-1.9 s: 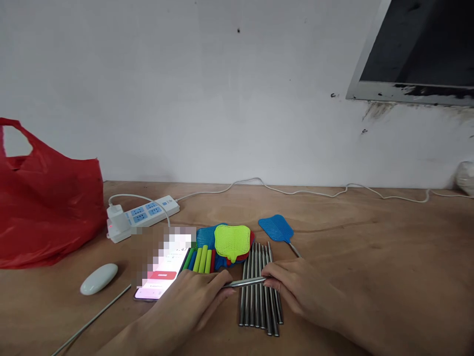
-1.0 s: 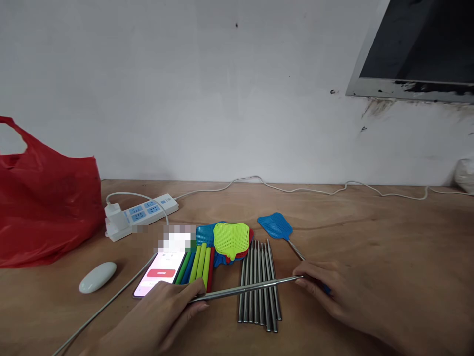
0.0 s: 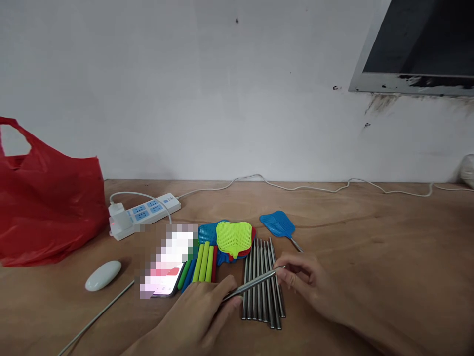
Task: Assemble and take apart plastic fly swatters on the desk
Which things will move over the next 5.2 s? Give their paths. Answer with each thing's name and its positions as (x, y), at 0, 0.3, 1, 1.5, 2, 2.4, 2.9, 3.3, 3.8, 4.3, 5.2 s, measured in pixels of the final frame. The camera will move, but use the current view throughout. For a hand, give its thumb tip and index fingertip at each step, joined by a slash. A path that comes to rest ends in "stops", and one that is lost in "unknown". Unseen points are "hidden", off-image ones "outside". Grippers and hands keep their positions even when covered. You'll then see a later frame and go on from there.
telescopic metal rod: (253, 283) (282, 265) (276, 276) (279, 282) stops
blue fly swatter head: (277, 223) (277, 223) (277, 223) (277, 223) (277, 223) (277, 226) (279, 211) (304, 219) (307, 230) (308, 245) (311, 255)
telescopic metal rod: (296, 245) hidden hidden hidden hidden hidden (306, 252) (273, 252) (263, 262) (258, 271) (254, 277)
blue handle grip: (336, 297) (336, 297) (336, 297) (336, 297) (336, 297) (345, 310) (331, 305) (245, 280) (232, 290) (230, 290) (234, 288)
left hand: (240, 297)/(234, 312) (243, 293)/(239, 313) (241, 292)/(245, 303) (241, 299)/(247, 306) (241, 297)/(247, 305) (241, 295)/(246, 304) (241, 295)/(248, 303) (242, 288)/(241, 291) (240, 290)/(237, 296) (241, 289)/(241, 293) (241, 289)/(246, 293)
right hand: (274, 271)/(277, 283) (303, 229)/(299, 239) (274, 247)/(272, 234) (275, 254)/(271, 252) (298, 242)/(299, 244) (297, 245)/(297, 248) (290, 228)/(289, 241) (285, 234)/(277, 241) (278, 249)/(272, 252) (273, 259)/(267, 261) (266, 268)/(263, 270)

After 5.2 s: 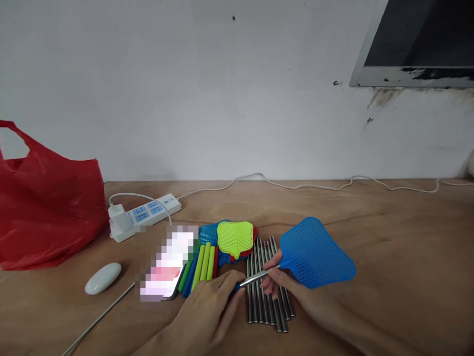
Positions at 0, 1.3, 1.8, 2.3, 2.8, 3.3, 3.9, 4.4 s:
blue fly swatter head: (315, 254) (295, 237) (274, 248) (274, 258) (274, 254) (273, 256) (270, 239) (262, 237)
telescopic metal rod: (256, 278) (255, 278) (242, 282) (222, 317) hidden hidden (233, 267) (230, 272)
blue handle grip: (233, 291) (215, 325) (187, 350) (190, 352) hidden hidden hidden (186, 348)
left hand: (243, 290)/(248, 294) (250, 292)/(234, 313) (247, 282)/(242, 303) (251, 290)/(235, 315) (250, 287)/(236, 318) (249, 291)/(231, 321) (237, 267)/(235, 296) (229, 270)/(241, 285)
right hand: (268, 268)/(265, 271) (292, 238)/(300, 245) (277, 260)/(276, 270) (278, 270)/(286, 275) (284, 254)/(288, 264) (287, 247)/(285, 248) (282, 235)/(280, 242) (280, 234)/(284, 249)

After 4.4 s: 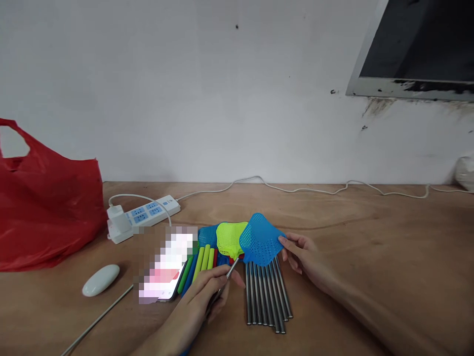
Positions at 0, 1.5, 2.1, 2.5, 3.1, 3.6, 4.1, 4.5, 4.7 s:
blue fly swatter head: (261, 239) (235, 237) stops
telescopic metal rod: (230, 274) (255, 269) (256, 284) (274, 239) (283, 243) (287, 250) (303, 245) (280, 248) (286, 252)
blue handle grip: (187, 349) (235, 291) (236, 292) (229, 272) (217, 283) (229, 280) stops
left hand: (230, 271)/(241, 287) (247, 286)/(238, 310) (244, 296)/(245, 301) (232, 276)/(229, 293) (223, 254)/(218, 247) (226, 261)/(218, 258) (227, 268)/(225, 275) stops
right hand: (279, 237)/(282, 251) (277, 245)/(274, 251) (266, 278)/(261, 285) (299, 238)/(283, 238) (282, 242)/(275, 249) (284, 244)/(279, 256) (286, 246)/(275, 243) (297, 242)/(280, 239) (288, 240)/(284, 236)

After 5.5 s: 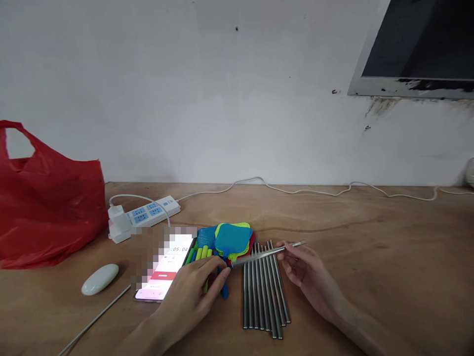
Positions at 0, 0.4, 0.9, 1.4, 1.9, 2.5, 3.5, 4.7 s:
telescopic metal rod: (268, 253) (255, 268) (256, 273) (252, 281) (255, 286) (253, 299) (259, 278) (296, 282)
left hand: (227, 270)/(228, 277) (232, 278)/(226, 272) (233, 284)/(230, 293) (214, 300)/(210, 314) (210, 303)/(208, 317) (236, 308)/(227, 326) (241, 299)/(235, 317) (238, 291)/(231, 309)
right hand: (285, 244)/(276, 248) (271, 263)/(270, 265) (264, 274)/(268, 276) (290, 273)/(301, 291) (308, 278)/(312, 292) (275, 295)/(283, 314) (286, 257)/(277, 264) (281, 250)/(278, 239)

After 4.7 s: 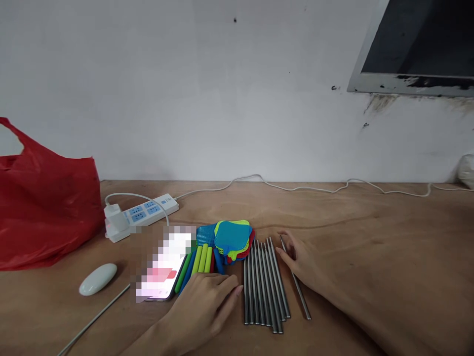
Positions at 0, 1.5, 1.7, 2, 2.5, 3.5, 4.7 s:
telescopic metal rod: (295, 278) (293, 289) stops
telescopic metal rod: (246, 282) (246, 282) (246, 282) (246, 282) (246, 282) (238, 281) (244, 303)
left hand: (239, 288)/(231, 306) (226, 274)/(202, 299) (225, 276)/(199, 299) (228, 271)/(205, 298) (229, 270)/(212, 296) (243, 320)/(240, 323) (242, 303)/(233, 317)

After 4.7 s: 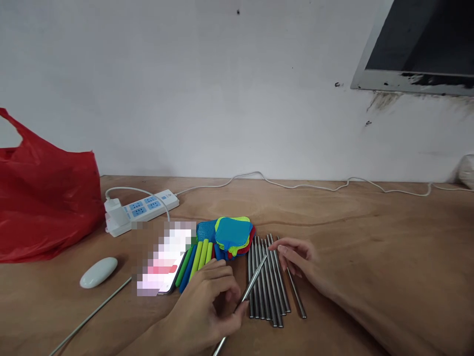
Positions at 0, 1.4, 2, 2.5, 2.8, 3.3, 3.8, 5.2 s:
blue handle grip: (218, 253) (223, 274) (238, 279) (240, 273) (245, 275) (254, 282) (304, 300) (306, 303)
telescopic metal rod: (245, 296) (290, 272) (277, 243) (280, 245) (278, 250) (282, 253) (300, 249) (299, 250)
left hand: (242, 297)/(233, 310) (219, 279)/(223, 279) (232, 287)/(247, 273) (234, 282)/(248, 268) (239, 282)/(253, 271) (252, 288)/(261, 285) (233, 270)/(237, 241) (218, 254)/(231, 235)
right hand: (278, 249)/(269, 255) (293, 230)/(292, 241) (301, 225)/(298, 232) (305, 225)/(300, 232) (292, 234)/(284, 240) (289, 241)/(277, 253) (298, 227)/(294, 251) (295, 229)/(291, 251)

